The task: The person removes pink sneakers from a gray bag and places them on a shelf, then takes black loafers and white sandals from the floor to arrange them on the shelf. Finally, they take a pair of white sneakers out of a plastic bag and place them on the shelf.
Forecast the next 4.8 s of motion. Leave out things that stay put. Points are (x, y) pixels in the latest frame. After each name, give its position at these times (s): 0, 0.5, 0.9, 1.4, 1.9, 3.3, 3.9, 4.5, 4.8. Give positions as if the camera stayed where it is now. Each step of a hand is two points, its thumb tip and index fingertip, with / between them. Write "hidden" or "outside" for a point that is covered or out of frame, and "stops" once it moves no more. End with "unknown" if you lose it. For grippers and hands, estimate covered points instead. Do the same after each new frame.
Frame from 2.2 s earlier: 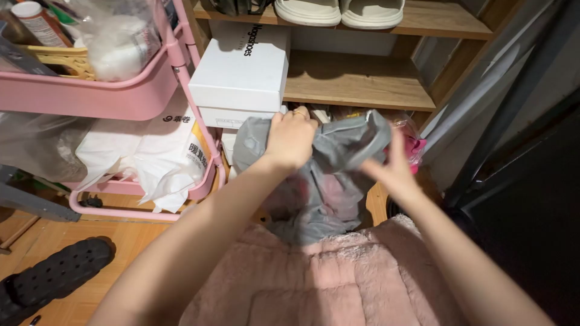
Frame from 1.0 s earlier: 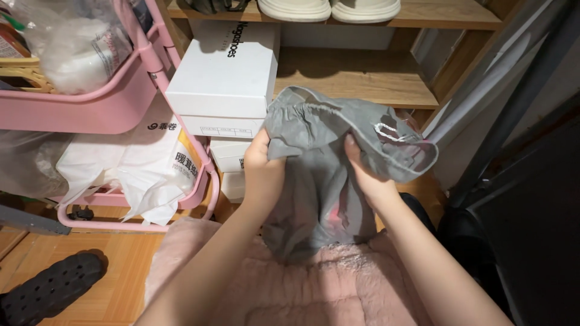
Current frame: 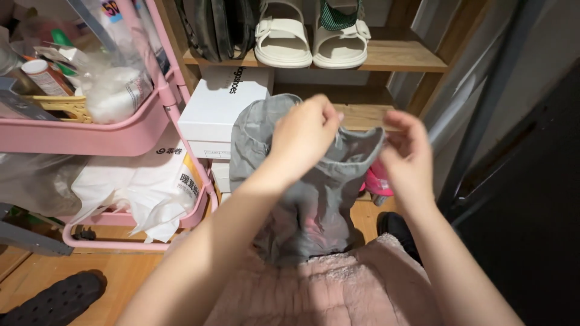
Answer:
gray drawstring bag with pink sneakers: (304, 190) (308, 199) (315, 215) (320, 213) (309, 217) (306, 232) (293, 238) (286, 252) (292, 240)
left hand: (341, 115)/(329, 122) (379, 80)/(355, 55) (381, 111)/(378, 102) (374, 144)/(362, 151) (333, 182)/(322, 187) (297, 245)/(302, 203) (299, 216)/(300, 214) (269, 198)/(268, 200) (250, 198)/(251, 201)
right hand: (378, 145)/(389, 114) (369, 74)/(363, 79) (380, 66)/(371, 81) (473, 51)/(462, 54) (504, 106)/(497, 109) (316, 208)/(307, 204) (288, 249)/(293, 195) (289, 274)/(298, 246) (312, 245)/(313, 234)

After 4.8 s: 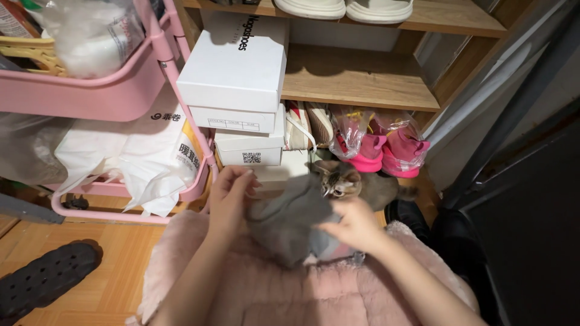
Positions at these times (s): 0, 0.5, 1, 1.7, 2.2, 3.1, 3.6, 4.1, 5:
gray drawstring bag with pink sneakers: (295, 222) (384, 191) (429, 242) (433, 276) (441, 279) (438, 275) (429, 286) (388, 244) (386, 217)
left hand: (249, 174)/(250, 178) (295, 234)/(270, 186) (339, 289)/(290, 203) (381, 258)/(373, 221) (381, 267)/(361, 222) outside/(395, 258) (368, 217)/(378, 233) (337, 213)/(340, 212) (358, 191)/(338, 182)
right hand: (316, 227)/(317, 215) (469, 161)/(431, 148) (562, 221)/(498, 190) outside (491, 272)/(485, 239) (492, 305)/(501, 248) (472, 240)/(465, 244) (405, 224)/(418, 198) (391, 192)/(403, 172)

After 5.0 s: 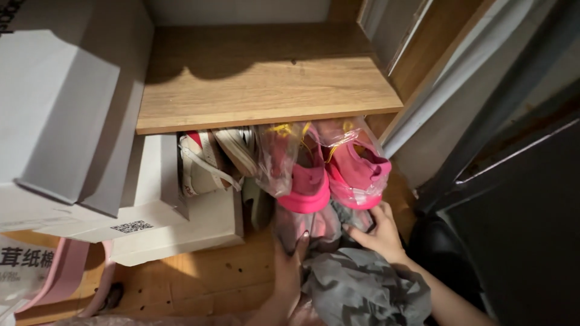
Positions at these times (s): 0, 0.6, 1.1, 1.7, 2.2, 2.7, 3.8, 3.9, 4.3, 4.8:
gray drawstring bag with pink sneakers: (344, 267) (350, 270) (352, 281) (339, 269) (335, 244) (335, 247) (325, 252) (326, 252) (328, 245) (333, 238)
pale green slipper: (258, 204) (258, 204) (258, 204) (258, 204) hidden hidden (265, 194) (266, 195) (261, 194) (261, 194)
left hand: (304, 235)/(280, 221) (301, 217)/(300, 206) (301, 227)/(291, 214) (293, 238)/(286, 232) (269, 181)/(265, 169) (275, 176)/(265, 168) (279, 222)/(285, 197) (280, 220)/(285, 198) (289, 228)/(288, 204) (319, 200)/(322, 185)
right hand: (347, 229)/(359, 199) (348, 235)/(367, 201) (344, 241)/(349, 208) (312, 270)/(298, 249) (295, 251)/(270, 245) (301, 244)/(284, 232) (317, 220)/(293, 204) (318, 217)/(294, 202) (317, 239)/(298, 219) (356, 191)/(365, 178)

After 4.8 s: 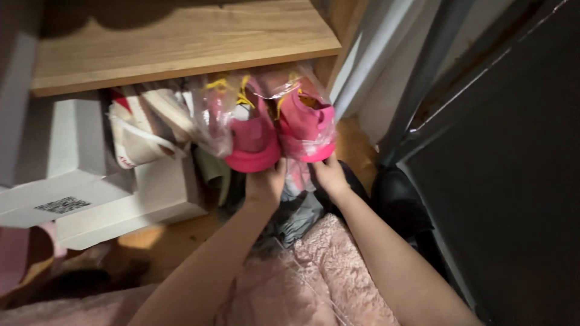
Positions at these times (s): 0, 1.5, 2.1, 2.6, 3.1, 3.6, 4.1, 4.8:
gray drawstring bag with pink sneakers: (292, 204) (289, 199) (271, 172) hidden hidden hidden hidden (273, 172)
left hand: (275, 168)/(277, 153) (257, 221)/(260, 210) (262, 196)/(253, 181) (271, 171)/(267, 150) (258, 156)/(261, 141) (258, 157)/(259, 139) (237, 192)/(234, 171) (238, 186)/(230, 158)
right hand: (310, 154)/(320, 142) (313, 175)/(314, 170) (287, 138)/(275, 147) (273, 170)/(277, 164) (279, 158)/(277, 145) (283, 164)/(275, 149) (276, 158)/(268, 143) (296, 186)/(292, 171)

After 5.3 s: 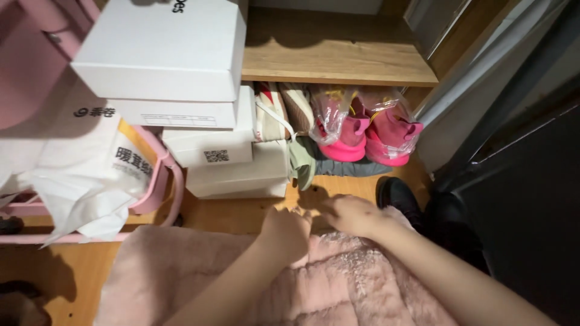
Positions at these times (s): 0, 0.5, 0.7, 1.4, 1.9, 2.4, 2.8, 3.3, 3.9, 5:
black loafer: (399, 199) (399, 199) (399, 199) (399, 199) (399, 214) (413, 232) (463, 223) (463, 167) (324, 78) (355, 53)
black loafer: (451, 225) (451, 225) (451, 225) (451, 225) (452, 236) (490, 248) (579, 215) outside (437, 119) (429, 62)
left hand: (311, 238)/(298, 211) (308, 231)/(301, 206) (313, 229)/(309, 204) (501, 275)/(493, 271) (483, 302)/(468, 281) (499, 287)/(497, 275) (573, 226)/outside outside (380, 133)/(373, 137) (313, 167)/(313, 154)
right hand: (326, 217)/(321, 206) (308, 222)/(312, 186) (316, 226)/(317, 216) (504, 303)/(502, 285) (494, 325)/(484, 309) (542, 297)/(550, 299) outside unknown

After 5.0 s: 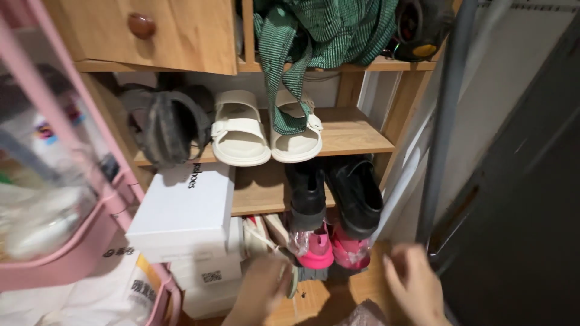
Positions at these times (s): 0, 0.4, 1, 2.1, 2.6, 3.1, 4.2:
left hand: (288, 280)/(286, 269) outside outside outside outside outside outside
right hand: (382, 266)/(395, 259) outside outside outside outside outside outside

